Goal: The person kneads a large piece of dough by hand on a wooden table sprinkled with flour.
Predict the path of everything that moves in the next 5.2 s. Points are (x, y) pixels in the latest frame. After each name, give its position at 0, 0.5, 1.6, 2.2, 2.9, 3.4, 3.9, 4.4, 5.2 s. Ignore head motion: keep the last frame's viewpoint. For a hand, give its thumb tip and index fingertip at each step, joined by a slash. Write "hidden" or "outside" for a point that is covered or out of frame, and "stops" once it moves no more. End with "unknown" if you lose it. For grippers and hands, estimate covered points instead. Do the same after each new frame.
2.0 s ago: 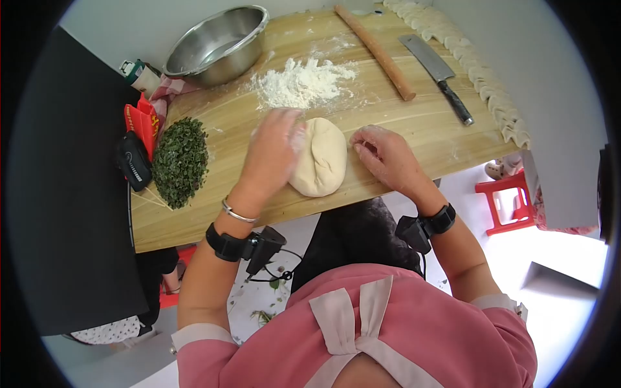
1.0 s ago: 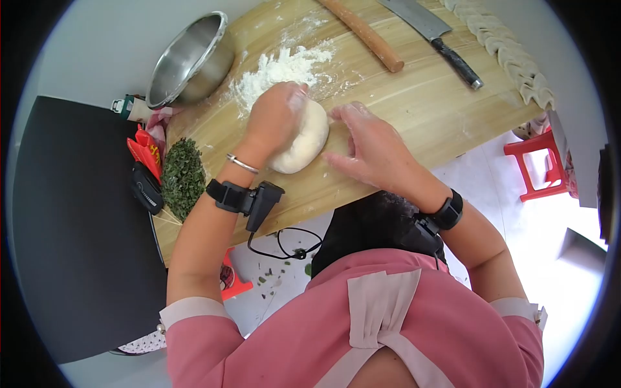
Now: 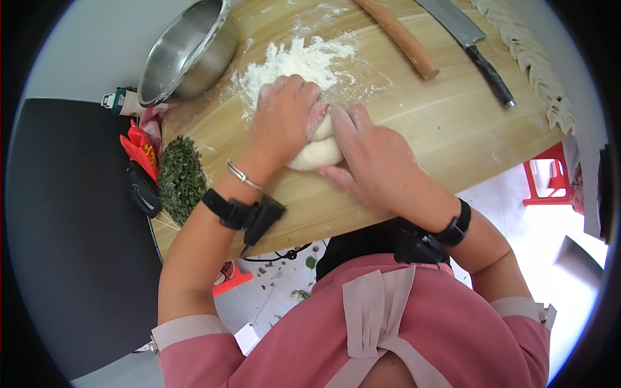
large ball of white dough: (315, 141) (309, 153) (303, 157) (297, 148) stops
left hand: (323, 111)/(314, 100) (319, 129)/(298, 112) (289, 108)/(278, 110) (268, 279)/(273, 282) (260, 300)/(263, 301) (261, 298)/(264, 297) (285, 341)/(288, 341) (238, 302)/(233, 297) (266, 114)/(262, 107)
right hand: (332, 171)/(338, 114) (323, 195)/(333, 162) (332, 161)/(320, 120) (560, 293)/(558, 289) (577, 278)/(574, 273) unknown

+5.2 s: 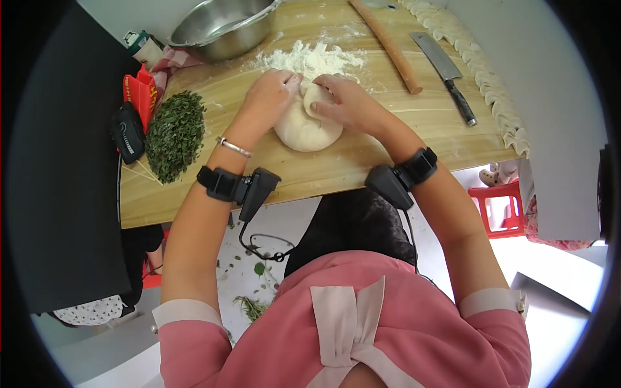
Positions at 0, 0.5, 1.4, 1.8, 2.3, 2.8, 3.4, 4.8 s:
large ball of white dough: (309, 118) (304, 129) (304, 129) (309, 134) (303, 130) (298, 126) (284, 158) (306, 147)
left hand: (297, 78)/(290, 77) (241, 157)/(238, 137) (234, 158)/(232, 140) (308, 100)/(294, 99) (306, 94)/(298, 92) (306, 97)/(298, 90) (272, 176)/(275, 169) (276, 123)/(278, 108)
right hand: (312, 108)/(316, 84) (371, 145)/(370, 115) (366, 144)/(368, 115) (313, 161)/(327, 114) (307, 139)/(320, 100) (303, 137)/(324, 104) (270, 140)/(291, 146) (274, 132)/(286, 115)

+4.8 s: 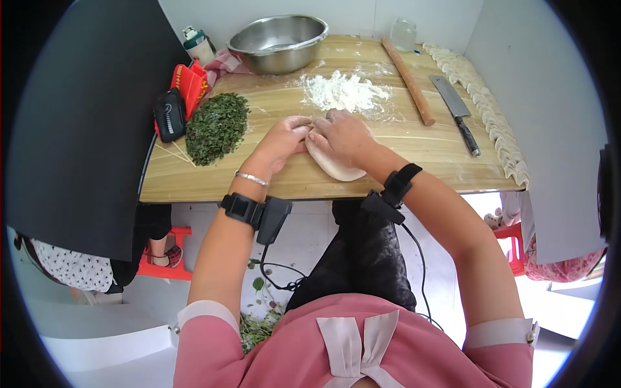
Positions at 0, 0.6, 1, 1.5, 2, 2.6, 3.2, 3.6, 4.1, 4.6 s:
large ball of white dough: (335, 155) (326, 134) (336, 143) (325, 139) (324, 126) (329, 160) (321, 143) (313, 164) (309, 141) (310, 149)
left hand: (315, 129)/(317, 119) (310, 118)/(307, 113) (316, 141)/(313, 117) (304, 143)/(299, 121) (308, 121)/(300, 108) (301, 137)/(298, 120) (302, 135)/(299, 117) (292, 168)/(290, 148) (278, 121)/(274, 114) (281, 95)/(276, 90)
right hand: (312, 136)/(322, 127) (318, 97)/(327, 112) (315, 91)/(323, 105) (314, 107)/(322, 113) (320, 92)/(331, 107) (309, 132)/(316, 131) (302, 101)/(312, 117) (301, 154)/(310, 148) (295, 109)/(305, 109) (283, 118)/(297, 123)

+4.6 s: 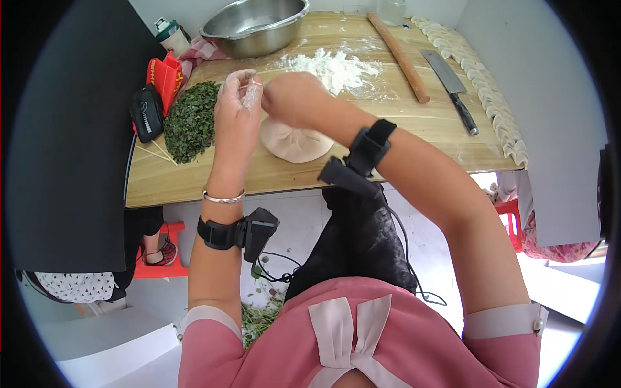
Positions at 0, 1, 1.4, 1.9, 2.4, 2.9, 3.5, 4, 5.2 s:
large ball of white dough: (296, 136) (291, 116) (316, 132) (303, 111) (303, 126) (307, 137) (303, 123) (319, 155) (298, 150)
left hand: (258, 81)/(253, 75) (277, 70)/(273, 73) (306, 110)/(301, 94) (285, 74)/(281, 70) (260, 93)/(265, 97) (289, 89)/(288, 91) (285, 67)/(284, 74) (313, 113)/(308, 100) (275, 126)/(290, 130)
right hand: (264, 105)/(279, 108) (274, 104)/(281, 102) (280, 135)/(281, 120) (276, 106)/(282, 104) (294, 119)/(316, 119) (276, 117)/(282, 101) (280, 90)/(286, 85) (287, 147)/(286, 120) (286, 125)/(291, 116)

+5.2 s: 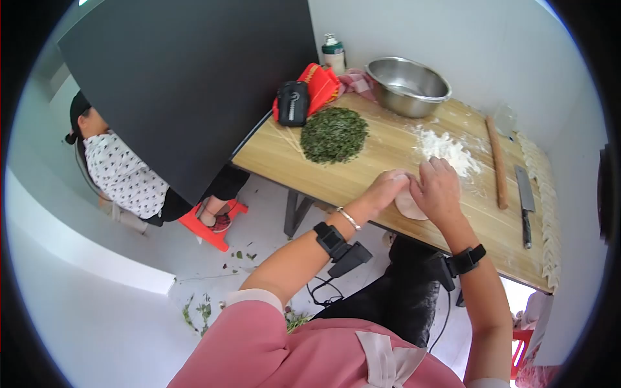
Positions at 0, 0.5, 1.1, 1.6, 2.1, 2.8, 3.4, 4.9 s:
large ball of white dough: (415, 201) (425, 195) (416, 176) (415, 199) (411, 185) (410, 196) (412, 174) (429, 205)
left hand: (408, 176)/(415, 184) (432, 165)/(429, 164) (410, 144)/(399, 145) (415, 147)/(410, 165) (415, 140)/(413, 157) (398, 197)/(400, 173) (399, 188)/(393, 160) (426, 199)/(420, 178)
right hand: (416, 179)/(423, 175) (406, 187)/(410, 172) (419, 150)/(420, 153) (411, 170)/(421, 169) (411, 150)/(417, 163) (407, 176)/(414, 174) (425, 131)/(422, 137) (436, 144)/(427, 168)

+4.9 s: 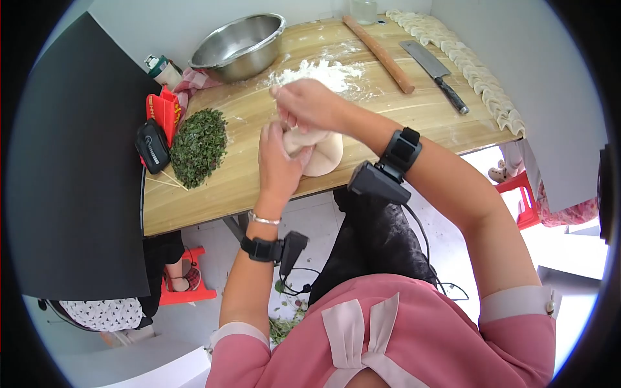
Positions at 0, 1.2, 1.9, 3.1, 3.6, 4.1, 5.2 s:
large ball of white dough: (314, 149) (297, 139) (301, 138) (313, 131) (283, 134) (301, 149) (306, 137)
left hand: (310, 145)/(289, 129) (270, 105)/(264, 97) (288, 97)/(289, 99) (301, 104)/(300, 100) (262, 112)/(260, 117) (298, 108)/(290, 111) (318, 115)/(308, 112)
right hand: (271, 90)/(285, 117) (275, 120)/(278, 119) (278, 129)/(281, 121) (273, 138)/(273, 128) (290, 119)/(290, 113) (314, 177)/(320, 151) (317, 163)/(308, 149)

